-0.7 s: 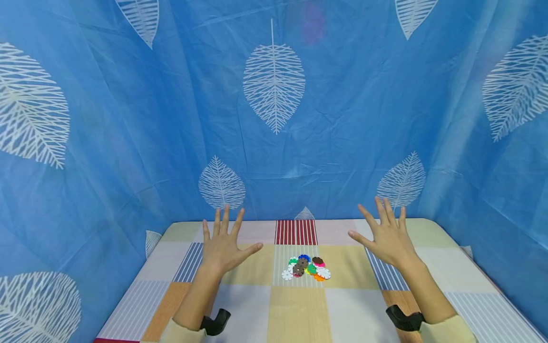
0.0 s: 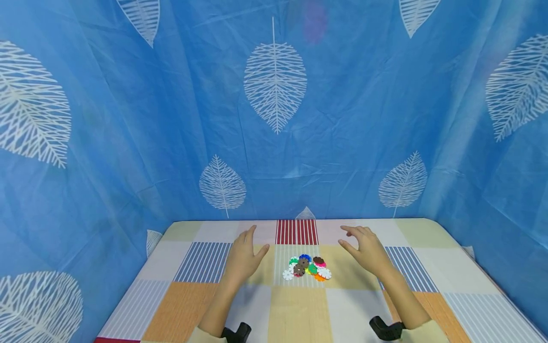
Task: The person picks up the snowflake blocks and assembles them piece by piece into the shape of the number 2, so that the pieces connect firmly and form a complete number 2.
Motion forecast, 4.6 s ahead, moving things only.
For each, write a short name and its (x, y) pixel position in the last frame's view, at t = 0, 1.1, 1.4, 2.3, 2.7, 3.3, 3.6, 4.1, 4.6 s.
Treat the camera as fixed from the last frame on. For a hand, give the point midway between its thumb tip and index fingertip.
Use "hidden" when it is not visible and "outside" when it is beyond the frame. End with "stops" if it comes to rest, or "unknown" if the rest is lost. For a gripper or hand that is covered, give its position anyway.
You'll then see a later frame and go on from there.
white snowflake block: (288, 274) (286, 273) (286, 272) (284, 268) (292, 266) (293, 266) (296, 270) stops
brown snowflake block: (319, 260) (319, 259) (321, 257) (314, 265) (308, 272) stops
left hand: (263, 236) (290, 270) (291, 275) (287, 263) (296, 265) (297, 266) (298, 269) stops
right hand: (343, 236) (321, 260) (322, 259) (316, 267) (309, 275) stops

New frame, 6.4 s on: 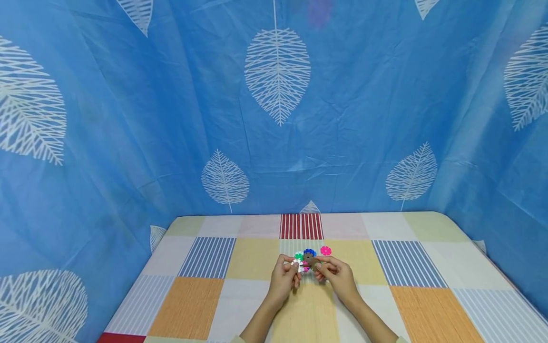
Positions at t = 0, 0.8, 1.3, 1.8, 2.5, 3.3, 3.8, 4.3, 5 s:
white snowflake block: (295, 269) (299, 278) (298, 278) (294, 276) (293, 279) stops
brown snowflake block: (301, 268) (305, 273) (304, 273) (300, 271) (298, 273) stops
brown snowflake block: (313, 264) (311, 267) (309, 268) (304, 265) (303, 265) (305, 270) (305, 271) (305, 274) (301, 271)
white snowflake block: hidden hidden hidden (330, 276) (330, 271) (315, 271) (315, 271) (312, 271) (308, 267)
right hand: (318, 264) (316, 264) (321, 259) (333, 262) (331, 272) (321, 274) (320, 276) (317, 273) (332, 259)

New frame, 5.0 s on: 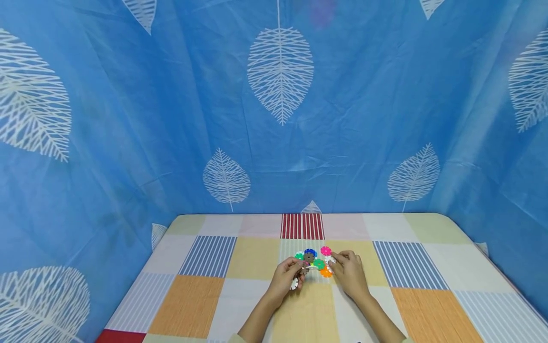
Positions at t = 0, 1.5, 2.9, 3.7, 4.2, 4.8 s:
white snowflake block: (295, 283) (292, 284) (291, 294) stops
brown snowflake block: (300, 277) (298, 278) (294, 286) stops
brown snowflake block: (302, 272) (302, 271) (296, 279) stops
white snowflake block: (330, 260) (320, 269) (308, 266) stops
white snowflake block: hidden hidden hidden (327, 264) (319, 268) (315, 266)
right hand: (333, 259) (321, 269) (324, 261) (330, 265) (321, 270) (320, 268)

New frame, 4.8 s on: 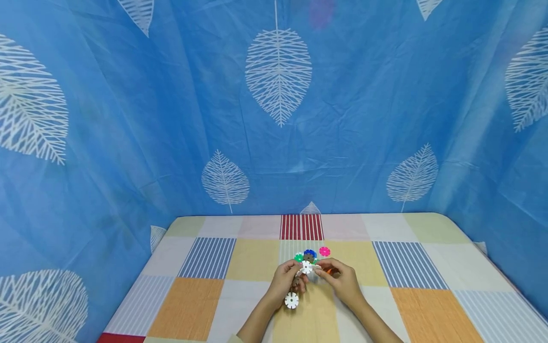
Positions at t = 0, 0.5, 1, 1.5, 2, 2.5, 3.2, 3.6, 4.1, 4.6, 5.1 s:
white snowflake block: (292, 300) (291, 298) (291, 299) (290, 299) (289, 300) (290, 300) (292, 306) (291, 306) (290, 306) (292, 305) (298, 312)
brown snowflake block: (294, 291) (292, 289) (292, 289) (291, 290) (290, 291) (291, 290) (289, 298) (288, 298) (288, 297) (288, 296) (293, 304)
brown snowflake block: (295, 283) (294, 281) (294, 281) (293, 281) (293, 283) (293, 283) (288, 290) (287, 290) (287, 290) (286, 288) (289, 296)
white snowflake block: (300, 273) (296, 271) (297, 272) (295, 271) (296, 274) (297, 272) (290, 280) (290, 278) (290, 278) (288, 277) (292, 284)
white snowflake block: (307, 267) (303, 265) (304, 265) (302, 265) (303, 267) (304, 265) (297, 271) (296, 271) (296, 270) (294, 268) (297, 274)
white snowflake block: (315, 267) (311, 263) (311, 263) (310, 264) (312, 266) (312, 264) (304, 266) (303, 265) (303, 265) (300, 263) (302, 268)

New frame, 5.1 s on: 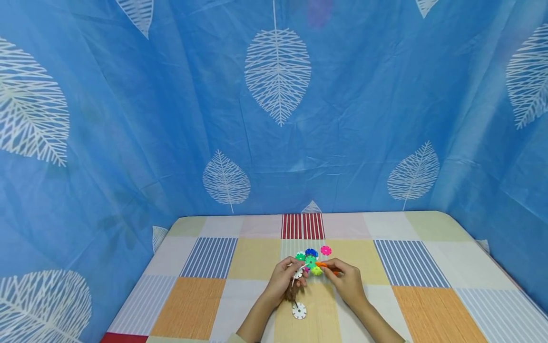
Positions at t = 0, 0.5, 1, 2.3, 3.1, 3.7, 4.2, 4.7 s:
white snowflake block: (299, 311) (301, 319) (302, 322) (307, 313) (301, 318) (299, 321) (302, 313) (294, 300)
brown snowflake block: (295, 303) (296, 312) (296, 314) (299, 308) (294, 312) (292, 314) (295, 306) (290, 292)
brown snowflake block: (290, 295) (290, 303) (290, 305) (292, 301) (287, 304) (285, 306) (289, 299) (287, 283)
white snowflake block: (293, 283) (292, 290) (293, 292) (289, 290) (286, 292) (285, 293) (288, 286) (287, 273)
white snowflake block: (298, 273) (296, 280) (297, 283) (289, 279) (289, 281) (289, 283) (290, 275) (291, 263)
white snowflake block: (303, 267) (301, 272) (302, 274) (293, 271) (293, 273) (294, 274) (296, 268) (299, 258)
green snowflake block: (310, 262) (308, 267) (309, 269) (299, 265) (299, 269) (300, 271) (301, 262) (305, 255)
orange snowflake block: (322, 265) (319, 268) (318, 270) (307, 261) (307, 266) (307, 269) (309, 263) (314, 258)
left hand: (305, 266) (307, 269) (307, 271) (298, 265) (299, 268) (300, 270) (299, 262) (296, 257)

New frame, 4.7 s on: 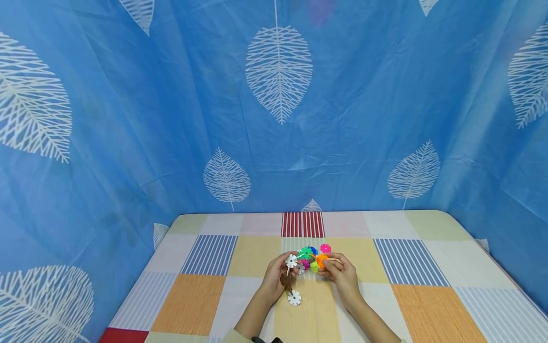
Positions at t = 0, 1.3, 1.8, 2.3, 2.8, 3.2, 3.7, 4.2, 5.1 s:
white snowflake block: (295, 298) (304, 315) (319, 318) (320, 316) (317, 320) (317, 319) (320, 312) (316, 308) (317, 309)
brown snowflake block: (290, 290) (297, 310) (309, 317) (309, 316) (307, 319) (307, 318) (310, 312) stops
brown snowflake block: (287, 281) (289, 304) (299, 315) (300, 314) (297, 316) (298, 315) (301, 312) stops
white snowflake block: (288, 272) (285, 293) (291, 306) (293, 305) (290, 306) (291, 306) (293, 304) (289, 300) (290, 301)
white snowflake block: (291, 261) (285, 283) (286, 296) (287, 296) (285, 297) (285, 296) stops
white snowflake block: (299, 256) (289, 274) (287, 286) (287, 285) (286, 287) (287, 286) (286, 284) stops
green snowflake block: (306, 253) (295, 268) (291, 277) (290, 277) (291, 278) (291, 277) (289, 275) stops
orange snowflake block: (314, 256) (302, 264) (296, 270) (296, 269) (297, 270) (297, 271) (293, 267) stops
orange snowflake block: (322, 261) (309, 262) (303, 264) (302, 264) (304, 267) (304, 267) (299, 262) stops
yellow snowflake block: (315, 267) (317, 267) (316, 267) (314, 266) (311, 269) (311, 267) (306, 260) stops
left hand: (296, 255) (303, 263) (301, 264) (303, 265) (304, 267) (304, 267) (299, 263) stops
right hand: (327, 260) (318, 266) (319, 268) (318, 268) (317, 272) (315, 271) (320, 256) (313, 257) (318, 259)

